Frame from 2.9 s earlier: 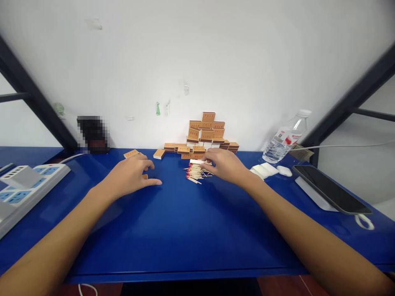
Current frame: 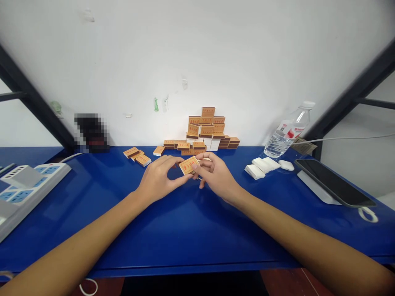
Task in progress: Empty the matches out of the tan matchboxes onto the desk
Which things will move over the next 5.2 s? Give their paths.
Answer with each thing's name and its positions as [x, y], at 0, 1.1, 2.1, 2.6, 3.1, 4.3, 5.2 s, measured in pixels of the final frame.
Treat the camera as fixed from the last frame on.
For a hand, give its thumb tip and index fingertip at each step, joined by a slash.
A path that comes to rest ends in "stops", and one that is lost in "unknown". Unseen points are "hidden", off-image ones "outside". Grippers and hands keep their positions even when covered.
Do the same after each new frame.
tan matchbox sleeve: [188, 165] [185, 164] [244, 132] [237, 136] [232, 137] stops
white matchbox tray: hidden [172, 170] [176, 159] [177, 163] [178, 163] [206, 150] [203, 151]
left hand: [189, 174]/[185, 162] [188, 171]/[185, 157] [183, 167]/[176, 154] [184, 170]/[176, 159] [185, 171]/[177, 160] [189, 179]/[187, 164] [187, 176]/[187, 166]
right hand: [192, 163]/[197, 159] [191, 163]/[191, 167] [244, 132]/[249, 132] [238, 136]/[242, 138] [240, 137]/[242, 140] [207, 147]/[213, 154] [206, 153]/[207, 155]

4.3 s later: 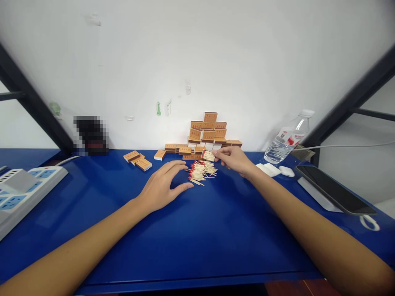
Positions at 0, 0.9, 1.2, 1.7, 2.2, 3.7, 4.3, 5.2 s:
white matchbox tray: [209, 155] [206, 156] [204, 157] [208, 152] hidden [260, 171] stops
tan matchbox sleeve: [144, 164] [144, 164] [145, 164] [148, 165] [148, 165] [190, 176] [188, 176] [207, 158]
white matchbox tray: hidden hidden hidden hidden hidden hidden [176, 182] [194, 161]
left hand: [192, 185]/[190, 170] [191, 181]/[191, 171] [172, 163]/[172, 159] [146, 159]/[149, 160] [142, 167]/[153, 164] [189, 184]/[189, 173] [189, 183]/[187, 172] [159, 194]/[154, 196]

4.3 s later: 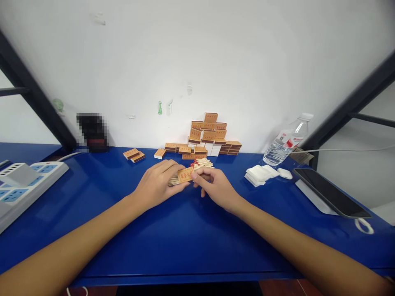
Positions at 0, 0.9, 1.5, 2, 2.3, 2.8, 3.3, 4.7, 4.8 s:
tan matchbox sleeve: [186, 174] [207, 158] [208, 157] [211, 153] [216, 149] [218, 150] [218, 150] [242, 141] [249, 140]
white matchbox tray: [175, 180] [193, 160] [193, 159] [196, 155] [200, 151] [200, 151] [200, 150] [184, 169] [186, 170]
red-tipped match: hidden [159, 199] [161, 198] [164, 192] [191, 179] hidden hidden hidden hidden
left hand: [188, 181]/[186, 171] [158, 191]/[153, 193] [164, 204]/[160, 200] [162, 193]/[162, 195] [190, 179]/[190, 181] [181, 185]/[177, 187] [178, 194]/[175, 191] [185, 176]/[182, 163] [186, 178]/[184, 163]
right hand: [188, 176]/[190, 181] [209, 156]/[213, 164] [210, 154]/[213, 163] [214, 151]/[215, 158] [218, 148]/[218, 155] [217, 147]/[219, 155] [218, 147]/[220, 155] [244, 140]/[245, 144] [250, 139]/[252, 143]

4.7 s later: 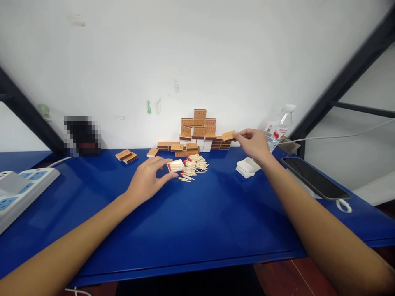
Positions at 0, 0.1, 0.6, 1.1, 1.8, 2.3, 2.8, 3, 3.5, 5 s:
tan matchbox sleeve: [229, 136] [237, 134] [224, 134] [226, 131] [219, 136] stops
white matchbox tray: [176, 166] [178, 167] [173, 167] [174, 168] [173, 167] [176, 168] [189, 152] [192, 152] [189, 154] [254, 159]
left hand: [176, 173]/[174, 160] [177, 175]/[176, 161] [175, 174]/[173, 161] [176, 175]/[174, 163] [175, 174]/[173, 161] [177, 177]/[175, 164] [176, 173]/[173, 159] [176, 173]/[173, 161] [174, 172]/[173, 162] [156, 161]/[157, 153]
right hand: [233, 134]/[234, 138] [239, 133]/[241, 137] [226, 130]/[231, 135] [229, 127]/[232, 132] [225, 129]/[226, 135] [179, 163]/[182, 168] [193, 149]/[197, 156] [197, 148]/[200, 153] [196, 157]/[197, 157] [255, 153]/[268, 155]

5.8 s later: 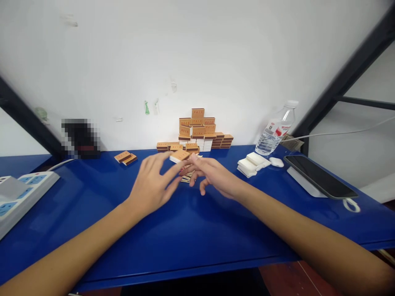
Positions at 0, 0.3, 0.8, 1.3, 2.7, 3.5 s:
tan matchbox sleeve: [180, 155] [191, 166] [183, 181] [173, 166] [233, 131] [227, 134]
white matchbox tray: hidden hidden hidden hidden [172, 167] [180, 175]
left hand: [176, 176]/[184, 161] [178, 182]/[195, 169] [184, 189]/[186, 173] [177, 174]/[173, 163] [174, 174]/[169, 160] [180, 186]/[178, 166]
right hand: [189, 154]/[185, 166] [186, 165]/[189, 174] [181, 182]/[190, 185] [188, 161]/[190, 165] [235, 130]/[239, 135] [189, 161]/[192, 169]

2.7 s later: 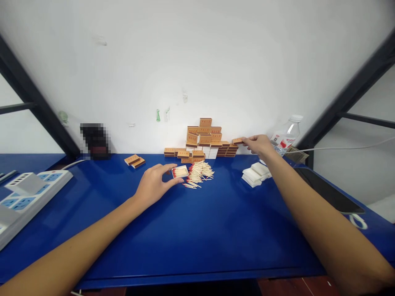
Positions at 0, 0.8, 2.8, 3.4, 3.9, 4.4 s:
white matchbox tray: [180, 172] [188, 180] hidden [255, 171] stops
tan matchbox: [131, 159] [131, 159] [131, 159] [133, 160] [151, 168] [185, 182]
left hand: [182, 179]/[177, 165] [187, 191]/[186, 171] [186, 191]/[186, 166] [148, 165]/[138, 163] [157, 173]/[154, 168] [187, 188]/[190, 176]
right hand: [241, 139]/[244, 145] [197, 167]/[200, 175] unknown

